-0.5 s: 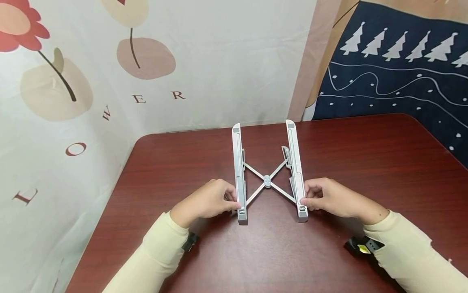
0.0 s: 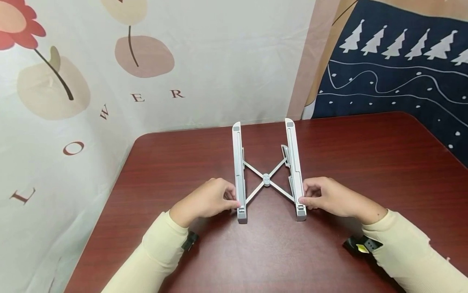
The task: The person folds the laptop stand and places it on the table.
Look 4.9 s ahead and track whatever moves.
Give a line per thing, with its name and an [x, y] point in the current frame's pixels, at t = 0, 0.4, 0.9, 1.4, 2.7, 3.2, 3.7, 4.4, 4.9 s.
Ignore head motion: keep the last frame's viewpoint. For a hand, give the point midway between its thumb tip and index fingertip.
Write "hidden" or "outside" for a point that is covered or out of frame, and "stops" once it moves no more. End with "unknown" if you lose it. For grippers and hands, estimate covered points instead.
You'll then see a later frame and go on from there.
left hand: [231, 208] [231, 208] [232, 208] [232, 208] [235, 208] [237, 209] [239, 211] [241, 212] [242, 213]
right hand: [297, 202] [297, 203] [296, 203] [295, 203] [292, 204] [291, 205] [289, 206] [286, 207] [286, 209]

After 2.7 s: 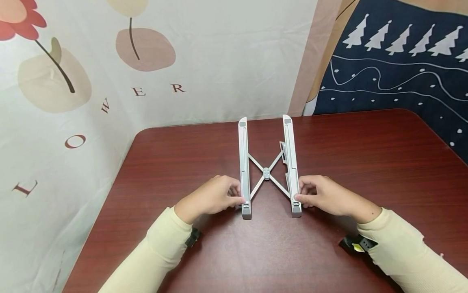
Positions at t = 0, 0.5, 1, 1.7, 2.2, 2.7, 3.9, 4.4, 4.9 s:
left hand: [235, 203] [237, 204] [239, 206] [241, 207] [243, 208] [243, 209] [246, 210] stops
right hand: [292, 200] [291, 200] [289, 202] [286, 203] [286, 205] [285, 205] [283, 208] [281, 209] [279, 211]

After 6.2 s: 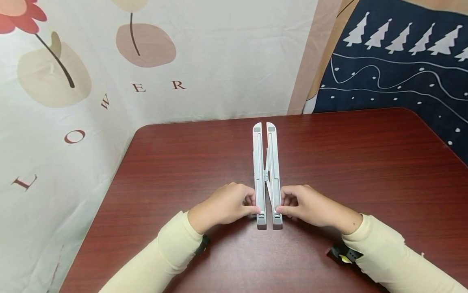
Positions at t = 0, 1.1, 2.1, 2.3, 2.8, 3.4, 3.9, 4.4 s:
left hand: [251, 213] [253, 215] [253, 215] [252, 215] [251, 214] [251, 205] stops

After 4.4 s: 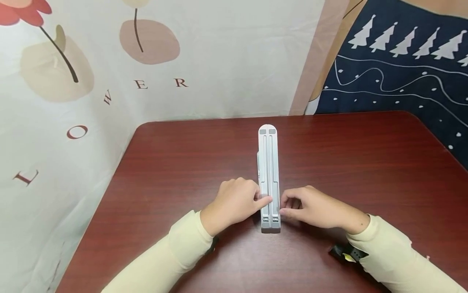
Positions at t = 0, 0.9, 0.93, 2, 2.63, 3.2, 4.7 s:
silver folding laptop stand: [269, 179] [269, 179] [269, 179] [269, 179] [269, 179] [267, 180] [257, 174]
left hand: [255, 204] [256, 205] [256, 205] [257, 208] [256, 207] [252, 207] [235, 192]
right hand: [275, 212] [288, 155] [287, 152] [262, 128] [262, 130] [267, 131] [272, 129]

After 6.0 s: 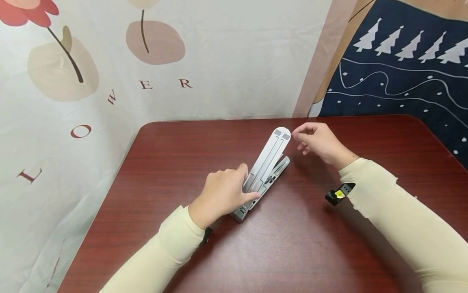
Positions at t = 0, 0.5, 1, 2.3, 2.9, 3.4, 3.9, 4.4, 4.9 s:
silver folding laptop stand: [262, 175] [263, 174] [262, 175] [265, 174] [268, 175] [271, 176] [272, 178] stops
left hand: [244, 192] [244, 192] [244, 192] [244, 189] [246, 184] [246, 182] [244, 185] [238, 186] [235, 187]
right hand: [287, 135] [279, 154] [280, 159] [290, 168] [296, 176] [301, 185] [302, 190] stops

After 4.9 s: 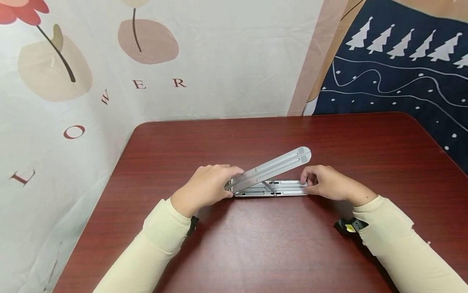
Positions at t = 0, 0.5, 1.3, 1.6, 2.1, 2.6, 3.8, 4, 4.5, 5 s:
left hand: [231, 186] [227, 184] [227, 173] [228, 170] [232, 163] [235, 158] [244, 154] [244, 154] [249, 153] [252, 155]
right hand: [298, 189] [298, 192] [295, 200] [293, 204] [291, 210] [290, 213] [280, 221] [278, 223] [276, 225] [273, 228]

